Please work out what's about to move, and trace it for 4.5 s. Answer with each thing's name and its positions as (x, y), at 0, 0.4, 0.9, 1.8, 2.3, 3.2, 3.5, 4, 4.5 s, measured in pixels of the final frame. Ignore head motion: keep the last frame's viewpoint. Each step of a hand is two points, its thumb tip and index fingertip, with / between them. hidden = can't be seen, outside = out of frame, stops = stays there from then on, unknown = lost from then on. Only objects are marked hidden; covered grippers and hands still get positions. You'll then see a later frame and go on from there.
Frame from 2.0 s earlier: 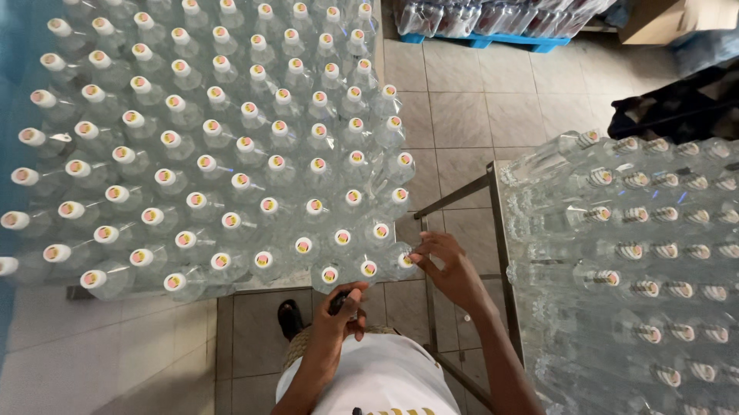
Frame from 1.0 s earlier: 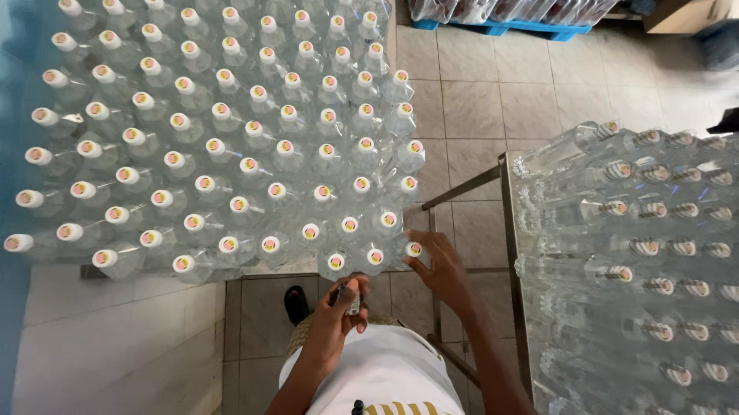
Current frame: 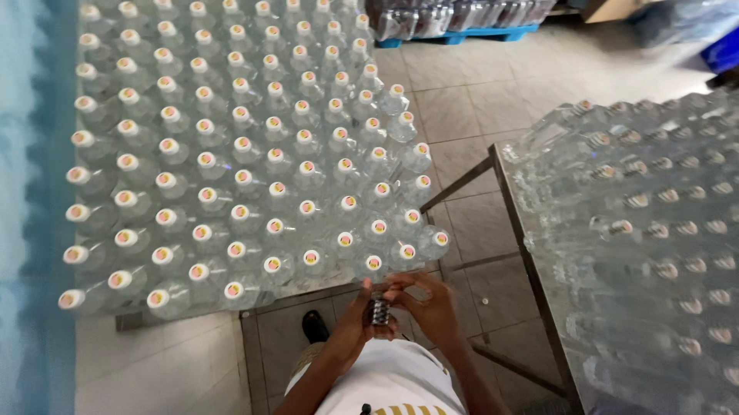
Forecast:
stack of black-and-white printed cap seals: (379, 310) (355, 320) (334, 325) (362, 304) (364, 303) (363, 307) (355, 305) (354, 305) (361, 302)
printed plastic cap seal: (385, 288) (407, 279) (421, 245) (420, 240) (412, 247) stops
left hand: (366, 283)/(397, 289) (347, 294)/(376, 299) (323, 301)/(354, 305) (353, 279)/(378, 283) (355, 279)/(381, 284) (355, 282)/(380, 289) (346, 281)/(371, 286) (343, 281)/(370, 286) (342, 276)/(380, 273)
right hand: (388, 292)/(388, 278) (400, 281)/(400, 282) (417, 242)/(416, 243) (417, 240)/(414, 239) (418, 247)/(417, 248) (412, 261)/(403, 244) (411, 262)/(405, 245) (407, 263)/(402, 245) (374, 292)/(382, 277)

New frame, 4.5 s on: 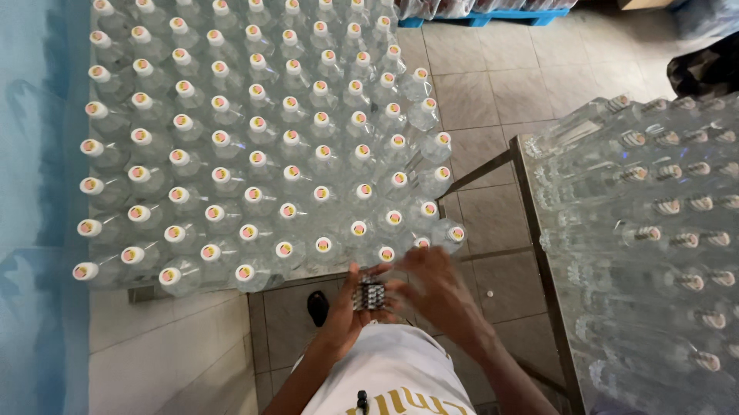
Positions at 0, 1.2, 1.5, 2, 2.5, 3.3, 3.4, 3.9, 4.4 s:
stack of black-and-white printed cap seals: (371, 295) (357, 301) (351, 302) (367, 284) (371, 292) (375, 289) (369, 294) (342, 310) (275, 332)
clear bottle with white cap: (380, 255) (380, 255) (380, 255) (380, 255) (380, 255) (380, 255) (380, 255) (380, 255) (362, 261)
left hand: (353, 268)/(391, 266) (338, 273)/(377, 279) (329, 274)/(370, 279) (349, 255)/(381, 250) (356, 267)/(381, 251) (357, 271)/(375, 252) (349, 276)/(369, 258) (321, 290)/(353, 275) (255, 309)/(299, 303)
right hand: (386, 287)/(393, 271) (387, 245)/(386, 244) (388, 242)/(390, 248) (387, 257)/(385, 254) (390, 263)/(391, 263) (395, 264)/(382, 246) (386, 267)/(386, 250) (384, 266)/(383, 247) (384, 267)/(379, 249)

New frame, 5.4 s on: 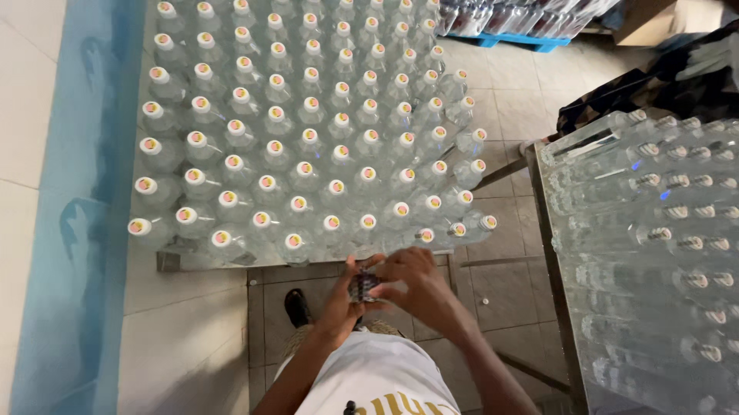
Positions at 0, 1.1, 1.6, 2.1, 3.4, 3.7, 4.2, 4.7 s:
stack of black-and-white printed cap seals: (365, 287) (338, 283) (318, 275) (325, 273) (320, 273) stops
printed plastic cap seal: hidden (352, 268) (334, 267) (378, 209) (367, 219) stops
left hand: (351, 261)/(382, 258) (342, 263)/(354, 267) (327, 257)/(337, 256) (329, 254)/(345, 248) (324, 253)/(339, 250) (322, 255)/(338, 252) (321, 255)/(338, 254) (311, 249)/(337, 252)
right hand: (372, 295)/(373, 277) (357, 270)/(347, 261) (333, 269)/(334, 265) (366, 207)/(368, 209) (363, 228)/(369, 226) (363, 229)/(372, 212) (370, 228)/(370, 212) (360, 242)/(361, 228)

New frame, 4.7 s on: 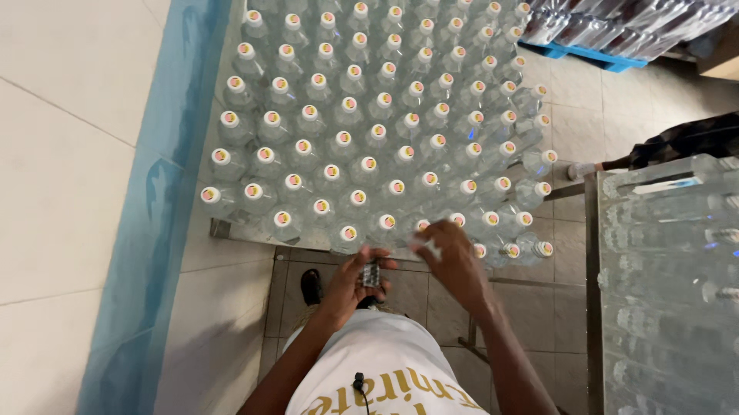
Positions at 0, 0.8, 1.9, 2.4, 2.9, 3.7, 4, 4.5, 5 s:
stack of black-and-white printed cap seals: (369, 274) (374, 280) (361, 271) (352, 271) (352, 273) (350, 275) (352, 279) (352, 282) (329, 273)
printed plastic cap seal: hidden (379, 261) (397, 231) (387, 220) stops
printed plastic cap seal: hidden hidden hidden hidden hidden hidden hidden (352, 260) (339, 240)
left hand: (366, 247)/(389, 253) (369, 250)/(393, 266) (362, 249)/(377, 243) (351, 249)/(369, 244) (352, 251)/(369, 247) (346, 250)/(368, 250) (341, 244)/(367, 263) (341, 251)/(371, 260) (320, 252)/(343, 247)
right hand: (414, 248)/(416, 234) (383, 274)/(381, 256) (389, 238)/(392, 237) (386, 217)/(392, 215) (381, 234)/(389, 223) (374, 248)/(372, 228) (353, 281)/(357, 270) (355, 270)/(358, 263) (344, 239)/(342, 235)

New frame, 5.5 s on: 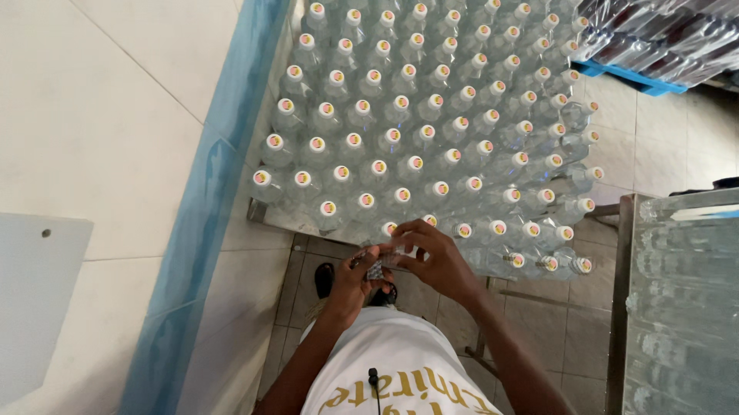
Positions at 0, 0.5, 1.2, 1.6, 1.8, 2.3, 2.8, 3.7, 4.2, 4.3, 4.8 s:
stack of black-and-white printed cap seals: (374, 269) (369, 268) (364, 269) (363, 266) (361, 266) (357, 268) (356, 272) (337, 278) (311, 275) (306, 274) (303, 242)
printed plastic cap seal: (387, 248) (393, 224) (390, 227) stops
printed plastic cap seal: hidden hidden hidden hidden hidden hidden hidden (340, 255) (323, 200) stops
left hand: (376, 251)/(390, 246) (369, 249)/(382, 241) (363, 249)/(378, 243) (363, 247)/(376, 240) (359, 247)/(374, 241) (355, 249)/(369, 242) (352, 250)/(369, 246) (323, 248)/(355, 260) (297, 248)/(331, 252) (292, 248)/(326, 250) (289, 215)/(321, 212)
right hand: (390, 257)/(396, 250) (399, 227)/(395, 217) (395, 231)/(386, 214) (387, 240)/(387, 229) (390, 242)/(387, 230) (385, 243)/(385, 230) (379, 249)/(376, 224) (344, 264)/(340, 249) (324, 204)/(323, 197) (324, 198)/(324, 195) (323, 195)/(326, 191)

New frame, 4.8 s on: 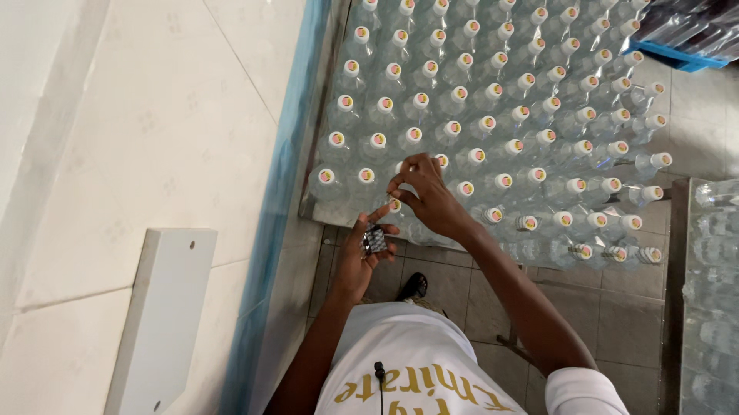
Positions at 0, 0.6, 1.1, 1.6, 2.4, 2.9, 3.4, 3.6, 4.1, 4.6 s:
stack of black-and-white printed cap seals: (374, 241) (373, 235) (372, 235) (374, 238) (363, 243) (375, 258) stops
printed plastic cap seal: hidden hidden hidden hidden hidden hidden (379, 241) (418, 213) (439, 181) (434, 189)
left hand: (362, 215)/(389, 210) (360, 210)/(384, 201) (362, 210)/(383, 202) (366, 215)/(384, 205) (350, 219)/(373, 211) (362, 228)/(392, 241) (362, 235)/(394, 241) (365, 232)/(398, 236) (358, 237)/(392, 239) (359, 237)/(394, 239)
right hand: (394, 194)/(397, 190) (400, 194)/(400, 195) (394, 202)/(396, 203) (401, 209)/(398, 208) (390, 223)/(381, 194) (374, 257)/(380, 249) (385, 246)/(380, 233) (418, 216)/(415, 207) (442, 185)/(437, 179) (445, 188)/(433, 183)

